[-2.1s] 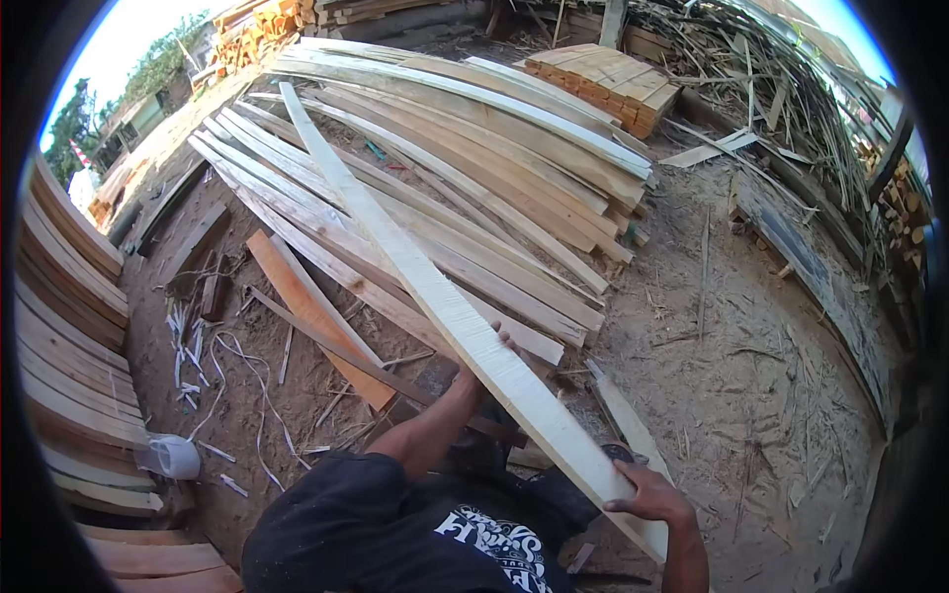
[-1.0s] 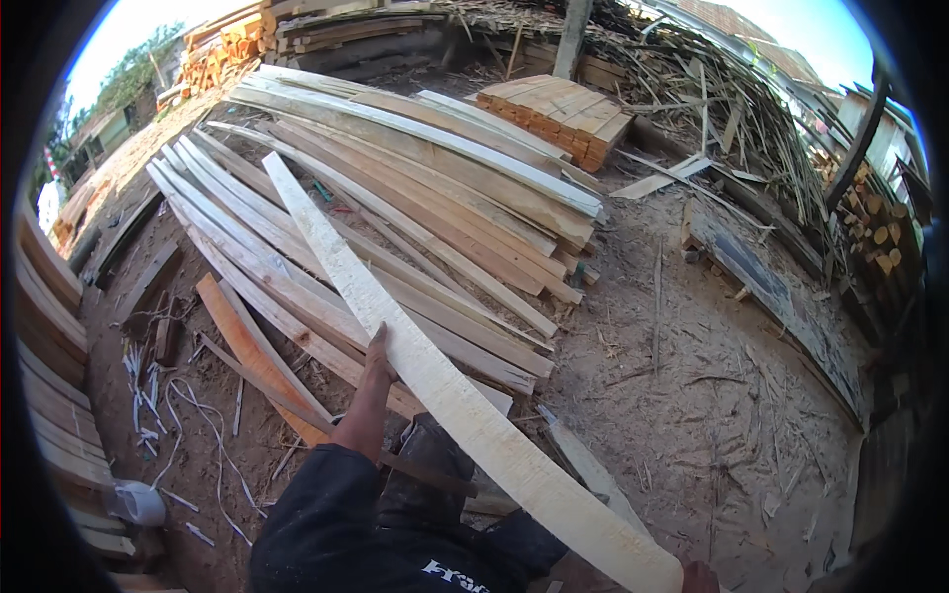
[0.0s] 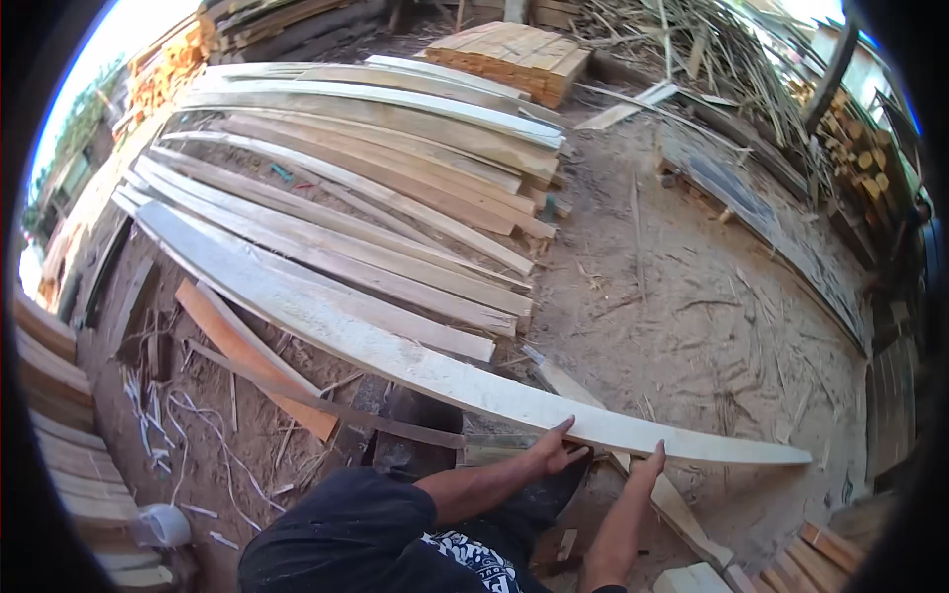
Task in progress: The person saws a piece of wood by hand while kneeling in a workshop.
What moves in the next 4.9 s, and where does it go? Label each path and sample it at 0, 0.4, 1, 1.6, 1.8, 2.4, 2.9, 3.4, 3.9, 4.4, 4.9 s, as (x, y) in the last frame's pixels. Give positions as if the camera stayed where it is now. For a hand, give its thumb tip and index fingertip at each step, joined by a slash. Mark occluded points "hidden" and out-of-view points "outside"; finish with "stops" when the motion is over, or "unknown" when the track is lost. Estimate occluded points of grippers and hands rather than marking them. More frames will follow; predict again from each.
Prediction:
long pale wooden plank: (482, 390) (377, 368) (321, 352) (397, 395) (446, 402) (436, 393) (494, 398) (497, 403) (527, 391) stops
dark brown measuring stick: (319, 405) (309, 406) (278, 378) (273, 328) (281, 323) (268, 316) (315, 340) (308, 324) (320, 315) (323, 322) (334, 337)
hand saw with wooden handle: hidden hidden hidden hidden (593, 557) (582, 557) (593, 563) (615, 471) (541, 452) (561, 461) (581, 448)
left hand: (572, 416)/(578, 422) (431, 422)/(436, 436) (302, 383)/(310, 388) (363, 406)/(357, 350) (381, 374)/(384, 360) (386, 385)/(392, 355) (451, 406)/(446, 375) (474, 405)/(468, 378) (490, 403)/(481, 375) (493, 403)/(482, 375) (499, 411)/(483, 383)
right hand: (664, 437)/(656, 434) (659, 437)/(660, 438) (433, 464)/(444, 442) (400, 384)/(406, 400) (456, 385)/(452, 387) (526, 557)/(539, 564) (536, 567)/(548, 571) (546, 534)/(559, 515) (505, 454)/(519, 438) (511, 455)/(526, 439) (517, 440)/(529, 426)

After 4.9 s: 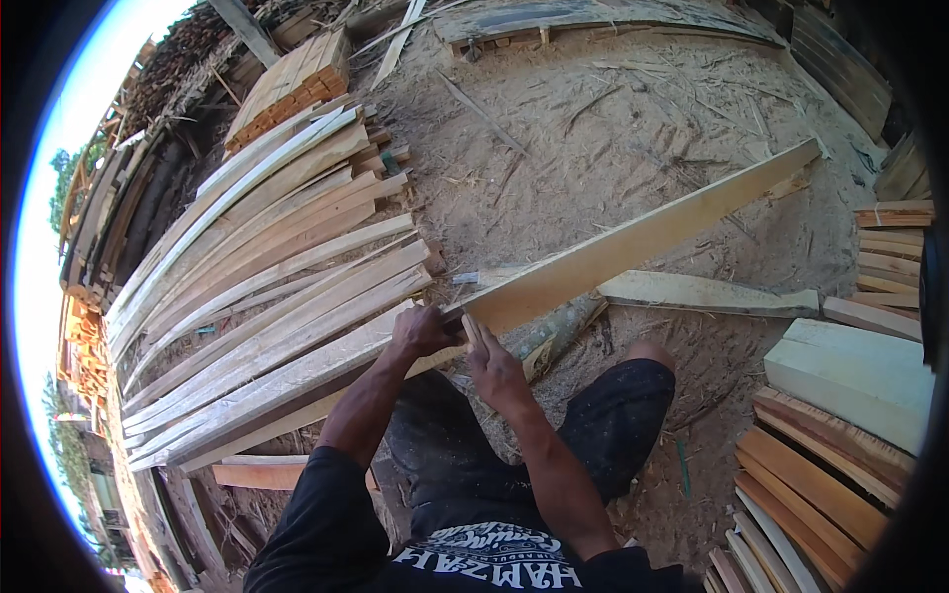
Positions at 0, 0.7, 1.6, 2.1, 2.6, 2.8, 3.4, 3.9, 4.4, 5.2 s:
hand saw with wooden handle: (467, 319) (505, 426) (511, 440) (505, 439) (509, 454) (468, 343) (468, 350) (459, 342) (479, 421) (470, 389)
right hand: (474, 356)/(482, 335) (527, 500)/(539, 457) (531, 510)/(545, 466) (523, 503)/(533, 464) (529, 519)/(540, 478) (471, 367)/(480, 346) (472, 385)/(483, 361) (465, 376)/(478, 355) (500, 499)/(519, 466) (492, 444)/(507, 418)

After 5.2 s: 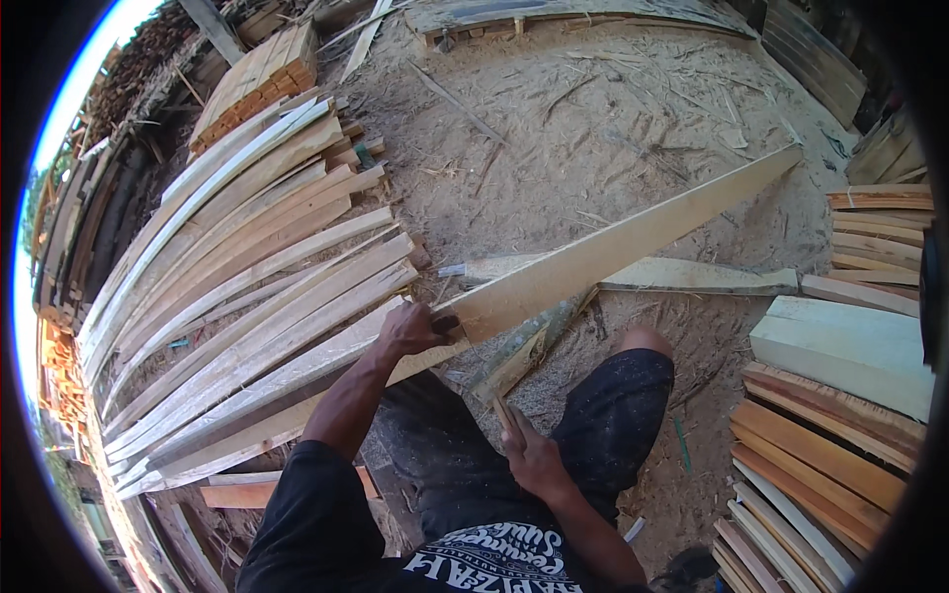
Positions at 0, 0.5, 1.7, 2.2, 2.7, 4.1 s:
long pale wooden plank: (486, 311) (475, 311) (622, 236) (622, 236) (622, 236) (617, 226)
dark brown measuring stick: (289, 397) (289, 396) (310, 433) (312, 498) stops
hand saw with wooden handle: (489, 382) (515, 442) (688, 390) hidden hidden (676, 358)
sawn pale board piece: hidden hidden (340, 443) (317, 464) (345, 427) hidden
left hand: (452, 344)/(422, 330) (442, 339)/(415, 326) (464, 375)/(445, 376) (445, 421)/(430, 403) (302, 441)/(310, 452) (477, 314)/(452, 280)
right hand: (505, 437)/(515, 410) (548, 525)/(558, 488) (668, 406)/(686, 394) (553, 367)/(560, 352) (544, 320)/(553, 309) (548, 363)/(549, 367)

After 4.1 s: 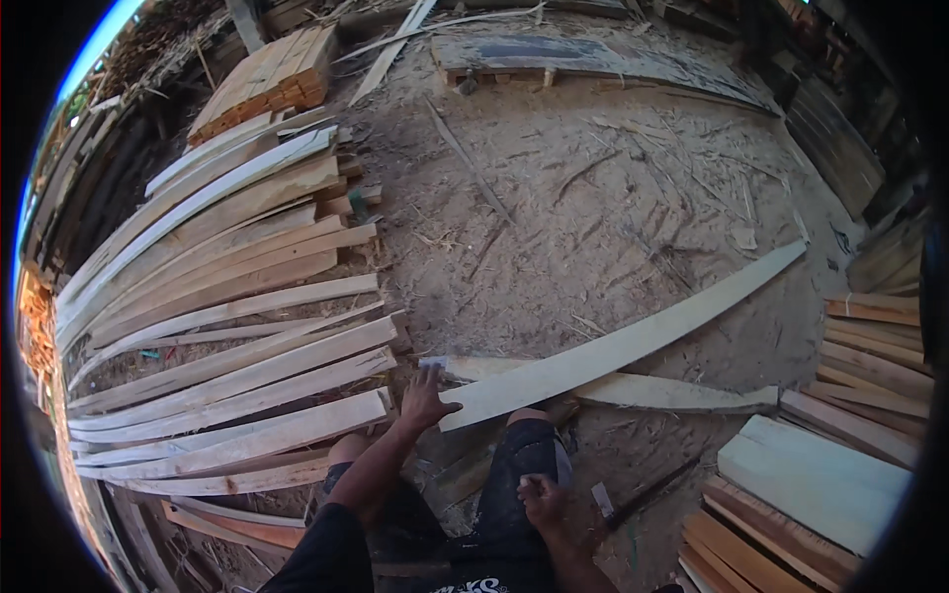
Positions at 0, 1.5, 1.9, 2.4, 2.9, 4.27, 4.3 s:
long pale wooden plank: (623, 345) (367, 481) (321, 504) (321, 504) (413, 470) (574, 374) (576, 373)
dark brown measuring stick: (289, 551) (319, 545) (295, 551) (283, 531) (317, 485) (525, 381) (528, 383)
left hand: (461, 409)/(441, 366) (288, 536)/(273, 539) (294, 524)/(303, 521) (292, 520)/(306, 512) (367, 489)/(354, 490) (557, 391)/(524, 381) (551, 396)/(518, 385)
right hand: (523, 480)/(523, 480) (396, 496)/(405, 503) (406, 555)/(399, 524) (533, 480)/(542, 463) (552, 402)/(576, 396) (581, 538)/(594, 535) (585, 537)/(598, 535)

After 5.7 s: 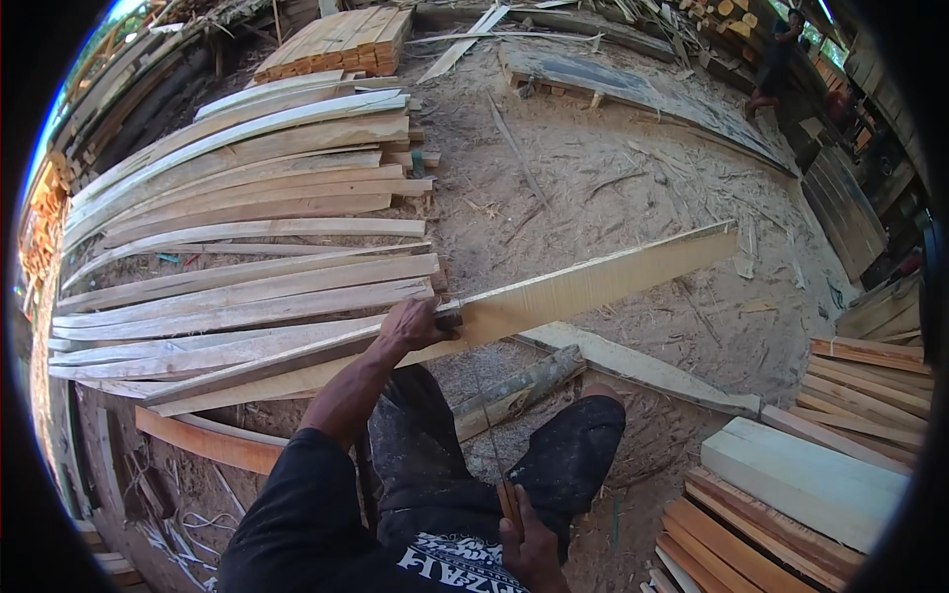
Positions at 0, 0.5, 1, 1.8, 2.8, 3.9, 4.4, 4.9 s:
hand saw with wooden handle: (492, 437) (477, 444) (476, 448) (476, 397) (485, 436) (495, 432) (492, 419) (495, 414)
right hand: (503, 508)/(519, 472) (492, 499)/(508, 462) (489, 494)/(504, 457) (471, 442)/(488, 406) (478, 481)/(496, 447) (487, 465)/(503, 434) (484, 457)/(499, 427) (483, 455)/(499, 422)

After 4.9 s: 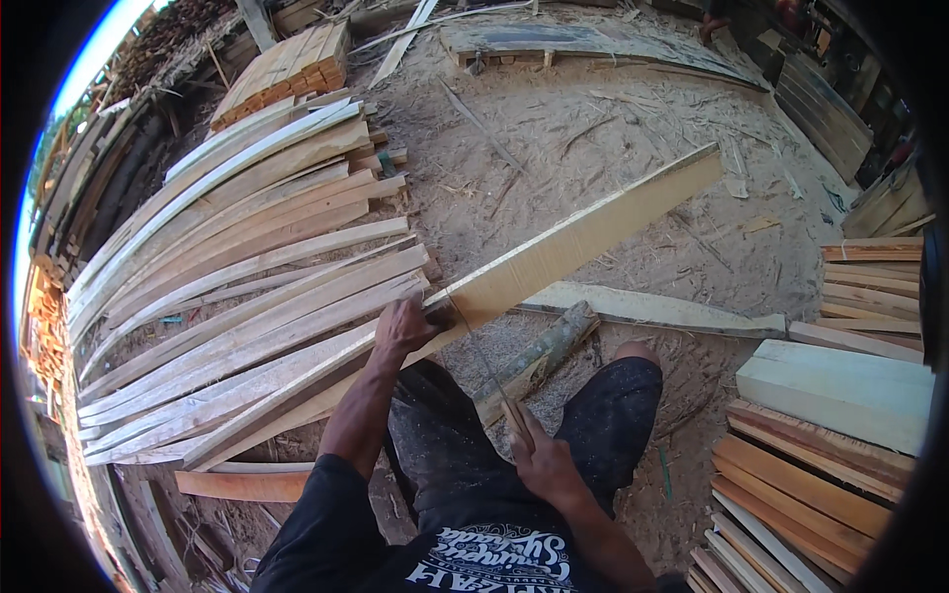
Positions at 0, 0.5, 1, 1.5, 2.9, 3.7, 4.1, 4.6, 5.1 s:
long pale wooden plank: (472, 301) (469, 303) (466, 295) (369, 407) (323, 502) (369, 435) (339, 307) (206, 103) hidden
dark brown measuring stick: (308, 393) (305, 396) (316, 398) (313, 422) (336, 498) stops
hand saw with wooden handle: (495, 382) (488, 382) (509, 423) (630, 326) (647, 366) (647, 366) hidden hidden hidden
left hand: (451, 325)/(420, 306) (450, 326)/(419, 306) (443, 324)/(418, 309) (438, 330)/(424, 345) (254, 501)/(276, 494) (313, 458)/(322, 439) (507, 400)/(498, 392) (326, 196)/(331, 189) (379, 414)/(387, 414)
right hand: (506, 431)/(516, 394) (510, 428)/(518, 397) (540, 492)/(552, 454) (636, 405)/(640, 384) (410, 509)/(411, 484) (578, 386)/(594, 355) (613, 380)/(623, 371) (387, 113)/(408, 109) (496, 372)/(499, 371)

